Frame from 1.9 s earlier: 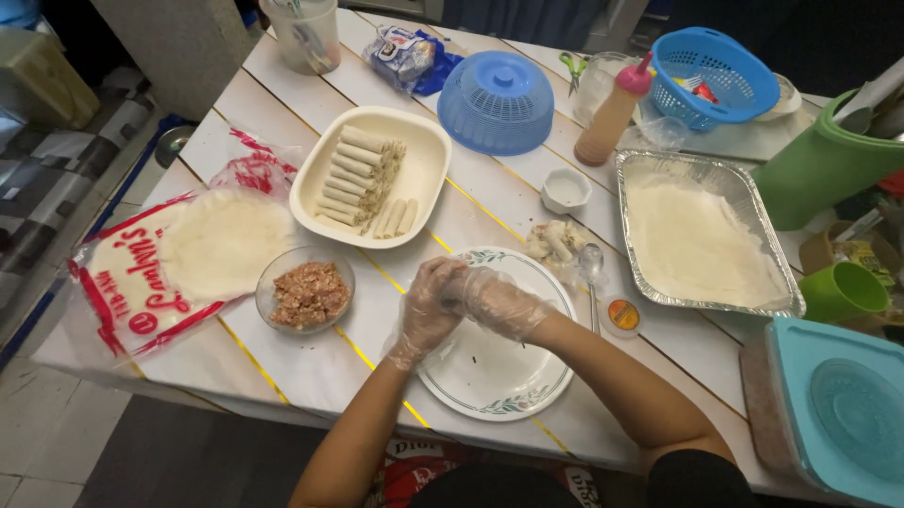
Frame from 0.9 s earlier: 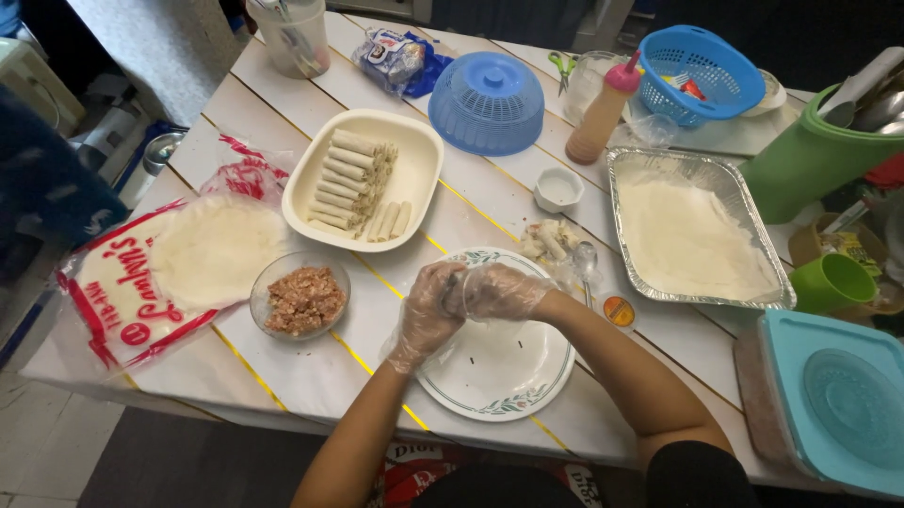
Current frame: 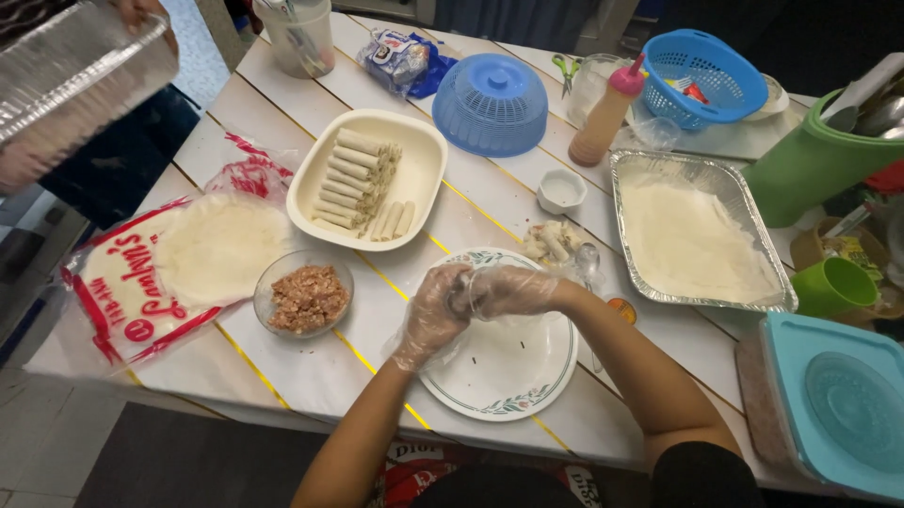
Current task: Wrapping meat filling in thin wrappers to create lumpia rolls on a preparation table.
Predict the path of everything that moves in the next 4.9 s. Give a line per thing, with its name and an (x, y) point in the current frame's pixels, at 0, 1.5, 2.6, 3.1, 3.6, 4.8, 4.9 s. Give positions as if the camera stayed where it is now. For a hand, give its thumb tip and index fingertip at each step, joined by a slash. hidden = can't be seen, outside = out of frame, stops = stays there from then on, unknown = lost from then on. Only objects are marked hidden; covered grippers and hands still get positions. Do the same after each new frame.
small clear spice jar: (460, 295) (465, 301) (459, 286) (467, 267) (461, 271) (458, 279) (464, 282)
left hand: (468, 301)/(467, 271) (471, 311)/(473, 276) (487, 312)/(464, 261) (468, 343)/(452, 289) (452, 337)/(442, 294) (487, 308)/(456, 259) (490, 310)/(462, 260)
right hand: (473, 322)/(464, 310) (479, 323)/(480, 316) (481, 256)/(472, 237) (625, 341)/(567, 352) (631, 312)/(603, 314) (533, 331)/(522, 323) (510, 347)/(503, 340)

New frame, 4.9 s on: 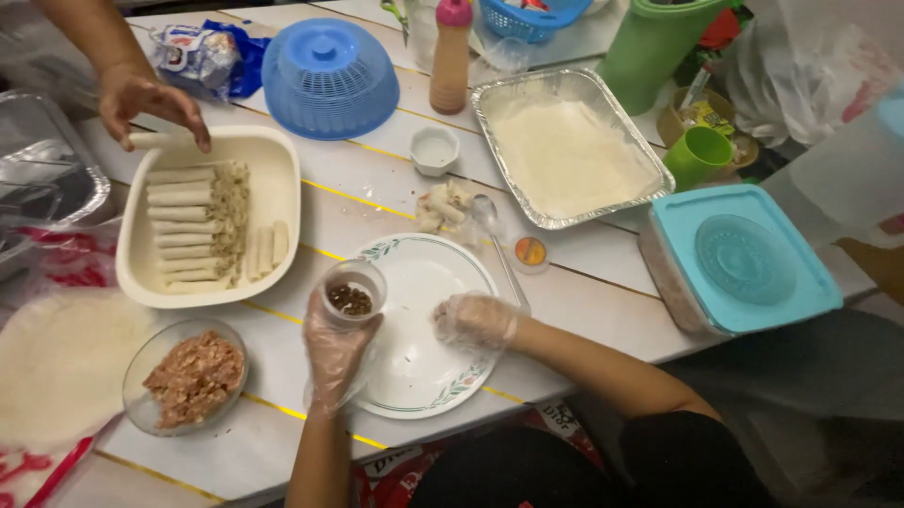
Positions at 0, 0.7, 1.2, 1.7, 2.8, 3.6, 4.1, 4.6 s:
small clear spice jar: (352, 295) (377, 299) (380, 300) (392, 322) (442, 98) (449, 101) (450, 111) (450, 111)
round jar lid with orange label: (530, 251) (530, 251) (478, 276) (397, 315) hidden hidden (450, 93) (450, 93)
left hand: (392, 312)/(341, 272) (396, 319)/(358, 274) (392, 314)/(362, 277) (416, 335)/(392, 295) (378, 300)/(349, 270) (359, 295)/(359, 261) (356, 305)/(355, 285) (354, 303)/(356, 288)
right hand: (434, 332)/(426, 326) (481, 209)/(483, 205) (497, 265)/(511, 253) (396, 352)/(364, 306) (438, 82)/(437, 88) (450, 104)/(450, 109) (450, 217)/(442, 199) (442, 202)/(435, 197)

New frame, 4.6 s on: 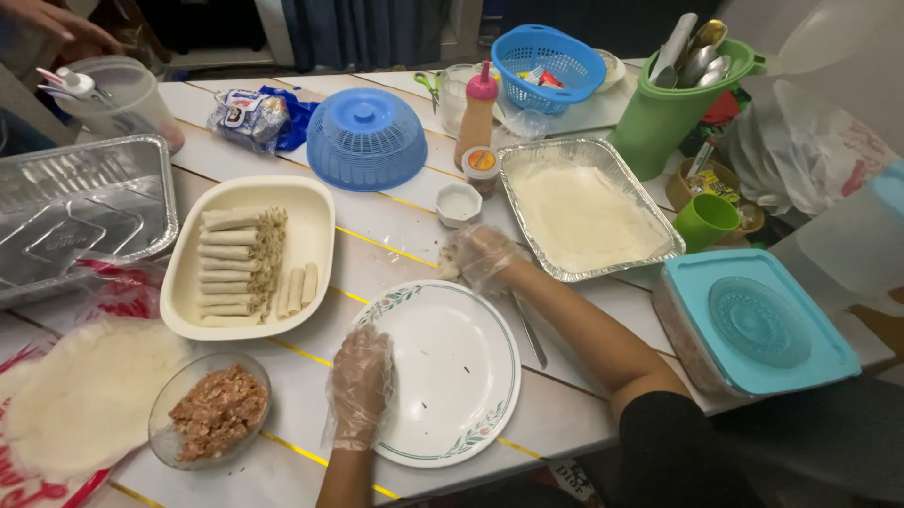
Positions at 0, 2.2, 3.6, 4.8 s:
right hand: (469, 260)/(463, 255) (462, 261)/(455, 258) (392, 240)/(397, 242) (241, 216)/(250, 223)

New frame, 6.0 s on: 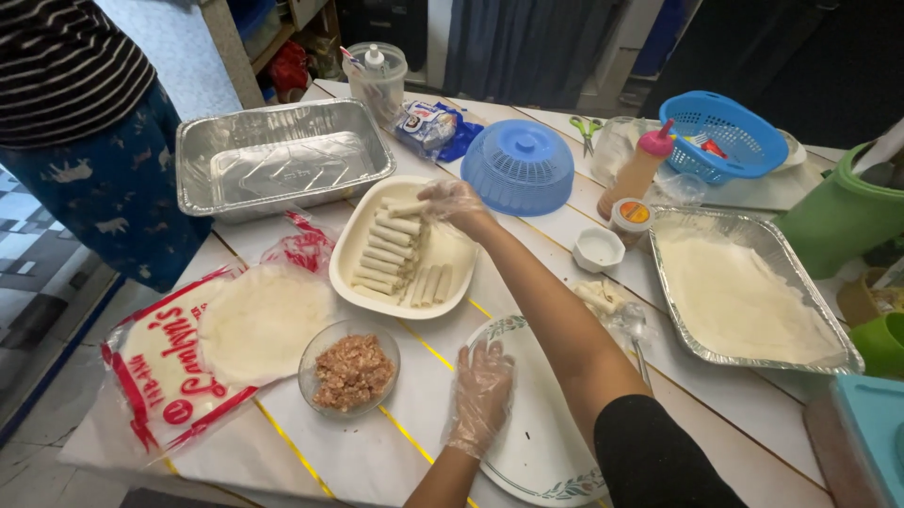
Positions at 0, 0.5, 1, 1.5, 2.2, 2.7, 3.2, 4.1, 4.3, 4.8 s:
lumpia roll: (408, 209) (428, 243) (439, 272) (432, 282) stops
lumpia roll: hidden (405, 206) (405, 206) (405, 206) (405, 206) (406, 202) (429, 198) (419, 217) (420, 213) (426, 212)
right hand: (430, 197)/(436, 189) (445, 234)/(432, 227) (454, 264)/(439, 265) (458, 264)/(436, 265) (418, 204)/(418, 206) (417, 197)/(416, 198) (429, 197)/(427, 181) (407, 195)/(405, 198) (414, 193)/(411, 195) (419, 192)/(418, 191)

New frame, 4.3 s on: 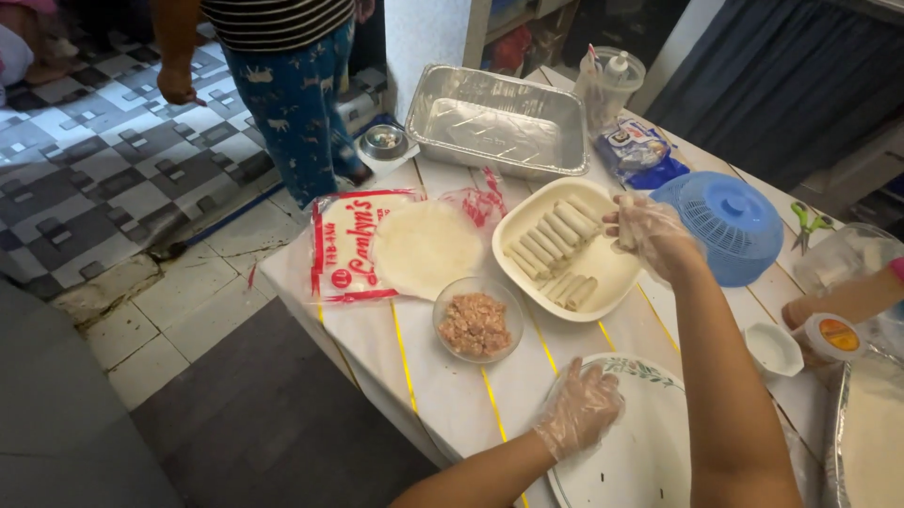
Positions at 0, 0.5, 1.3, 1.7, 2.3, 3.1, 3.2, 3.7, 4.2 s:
lumpia roll: (626, 222) (634, 223) (637, 228) (642, 226) (635, 226) (618, 261) (619, 260) (624, 252) (652, 248)
left hand: (593, 413)/(605, 402) (595, 417)/(607, 406) (596, 418)/(605, 414) (592, 424)/(607, 411) (599, 407)/(610, 408) (606, 422)/(615, 408) stops
right hand: (620, 202)/(610, 203) (625, 203)/(621, 202) (627, 214)/(620, 204) (632, 236)/(628, 201) (619, 241)/(619, 212) (590, 270)/(582, 248) (591, 269)/(581, 250) (595, 260)/(587, 245) (607, 252)/(609, 238)

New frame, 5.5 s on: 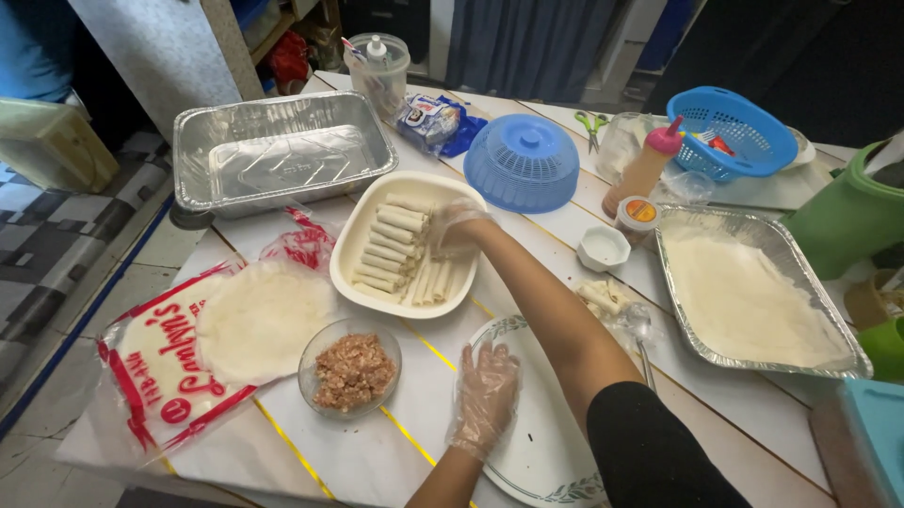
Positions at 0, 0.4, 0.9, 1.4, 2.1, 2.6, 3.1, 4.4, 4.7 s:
lumpia roll: (407, 205) (407, 205) (407, 205) (406, 203) (413, 196) (446, 191) (443, 233) (445, 250) (445, 250)
right hand: (437, 247)/(450, 243) (449, 255)/(456, 248) (454, 216)/(460, 210) (427, 231)/(421, 229) (422, 207)/(413, 207) (443, 199)/(435, 202) (444, 244)/(461, 230) (438, 191)/(423, 191) (425, 220)/(426, 224)

